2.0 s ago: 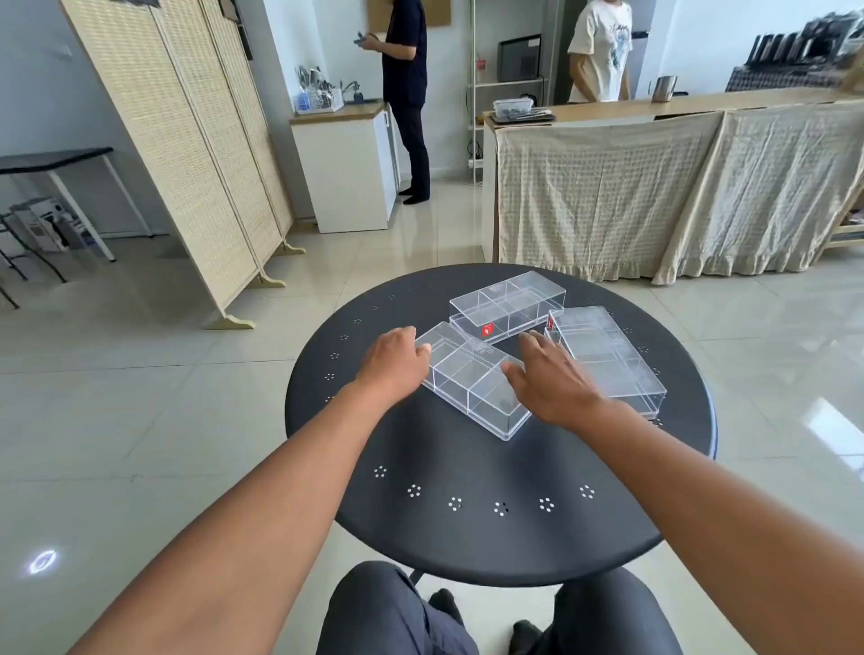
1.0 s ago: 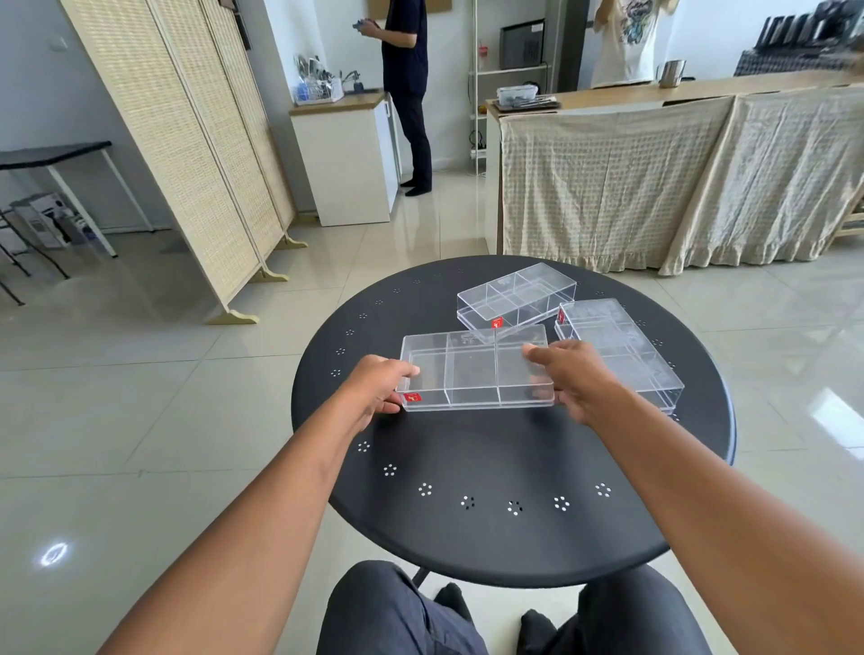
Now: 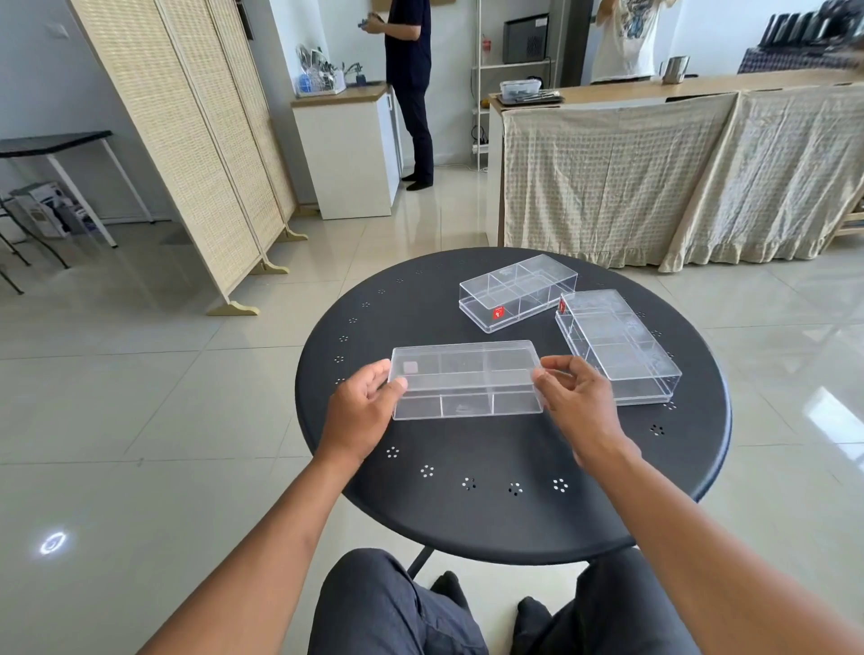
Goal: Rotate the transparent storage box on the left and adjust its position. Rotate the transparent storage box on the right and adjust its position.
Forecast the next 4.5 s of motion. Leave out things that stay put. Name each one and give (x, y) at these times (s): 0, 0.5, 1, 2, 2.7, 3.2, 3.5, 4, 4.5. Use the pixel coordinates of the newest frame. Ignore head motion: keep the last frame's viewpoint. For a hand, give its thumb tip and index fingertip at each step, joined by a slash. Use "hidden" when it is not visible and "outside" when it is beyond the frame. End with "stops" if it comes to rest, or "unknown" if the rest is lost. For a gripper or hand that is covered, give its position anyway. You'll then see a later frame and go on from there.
clear plastic divided box: (467, 380) (451, 369) (460, 356) stops
clear plastic divided box: (617, 346) (617, 346) (617, 346) (614, 381) (630, 357) (626, 372) (617, 394) (610, 390) (610, 390)
left hand: (400, 385)/(397, 366) (385, 373)/(379, 357) (402, 327)/(395, 314) (560, 373)/(538, 407) (567, 357)/(543, 322) (556, 377)/(546, 358) (548, 398)/(531, 377) (494, 306)/(497, 302) (481, 289)/(469, 308)
right hand: (534, 371)/(536, 370) (514, 364)/(512, 357) (568, 319)/(575, 311) (663, 354)/(680, 369) (694, 353)/(687, 348) (709, 337)/(715, 356) (701, 390)/(692, 372) (676, 314)/(677, 302) (566, 261)/(571, 267)

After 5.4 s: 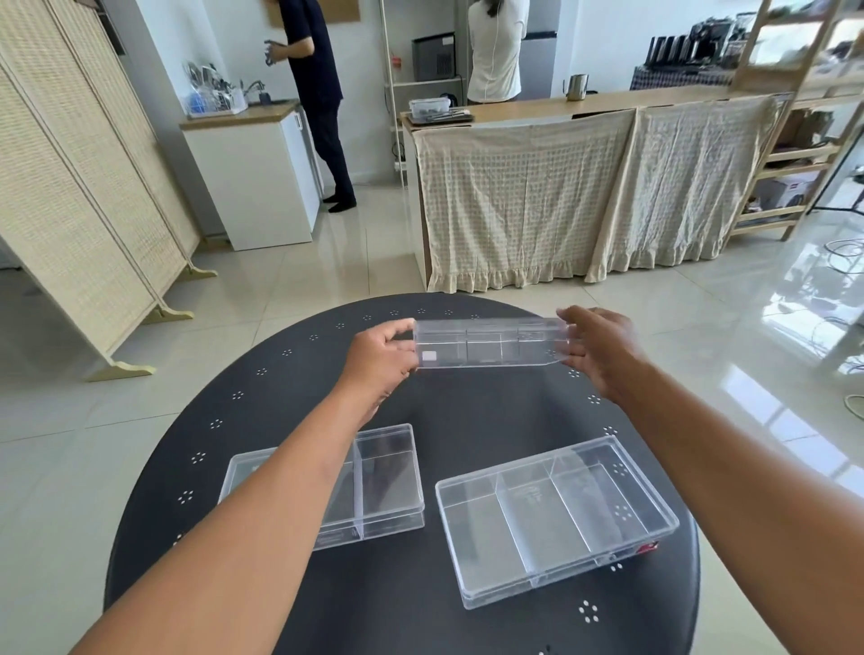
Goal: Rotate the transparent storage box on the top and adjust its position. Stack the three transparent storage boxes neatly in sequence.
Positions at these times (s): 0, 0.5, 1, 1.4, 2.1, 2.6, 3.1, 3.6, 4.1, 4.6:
clear plastic divided box: (354, 489) (354, 489) (354, 489) (328, 488) (272, 370) (264, 373) stops
clear plastic divided box: (489, 343) (483, 373) (483, 372) (483, 372) (483, 372) (483, 372) (483, 372) (445, 353) (253, 424) (262, 435)
left hand: (414, 364)/(415, 331) (416, 379)/(412, 371) (260, 418)/(268, 411) (218, 519)/(211, 552) (192, 381)/(198, 392) (184, 371)/(196, 379) (384, 368)/(388, 386) (358, 368)/(358, 379) (137, 439)/(148, 466) (175, 454)/(177, 461)
right hand: (555, 321)/(561, 326) (549, 370)/(545, 357) (443, 394)/(446, 396) (404, 447)/(421, 464) (349, 359)/(341, 367) (357, 329)/(362, 340) (549, 335)/(564, 355) (518, 342)/(525, 350) (346, 400)/(348, 413) (347, 412)/(349, 422)

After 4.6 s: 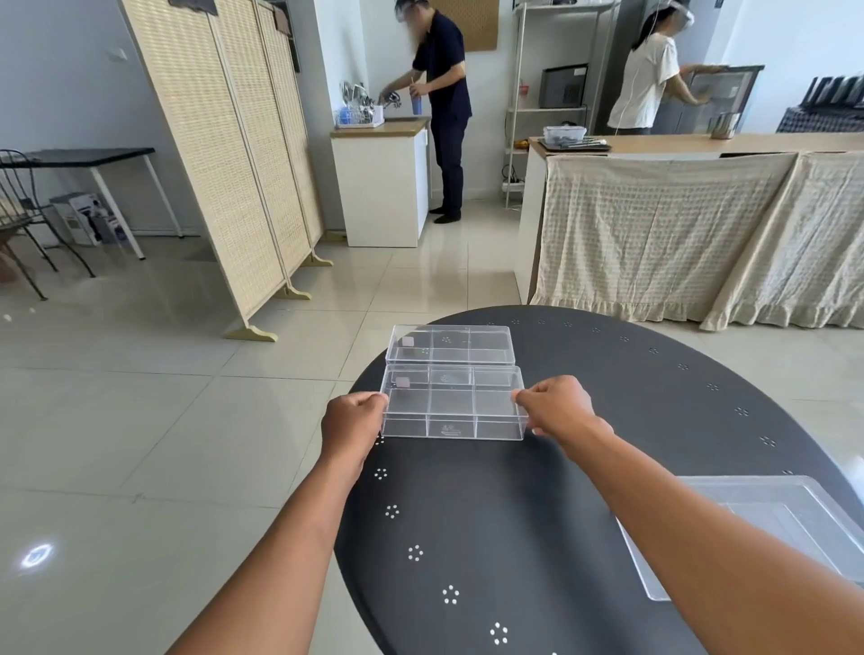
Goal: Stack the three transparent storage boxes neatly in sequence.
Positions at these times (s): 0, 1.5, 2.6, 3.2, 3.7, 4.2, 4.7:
clear plastic divided box: (749, 527) (749, 527) (693, 531) (677, 516) (533, 482) (443, 470) (447, 458)
left hand: (381, 402)/(380, 408) (586, 476)/(574, 495) (599, 497)/(587, 495) (585, 502)/(570, 525) (435, 473)/(442, 483) (362, 452)/(367, 451) (372, 441)/(368, 435)
right hand: (523, 399)/(526, 407) (826, 444)/(841, 472) (774, 548)/(780, 544) (746, 486)/(765, 500) (619, 467)/(628, 495) (528, 460)/(535, 482) (530, 448)/(537, 472)

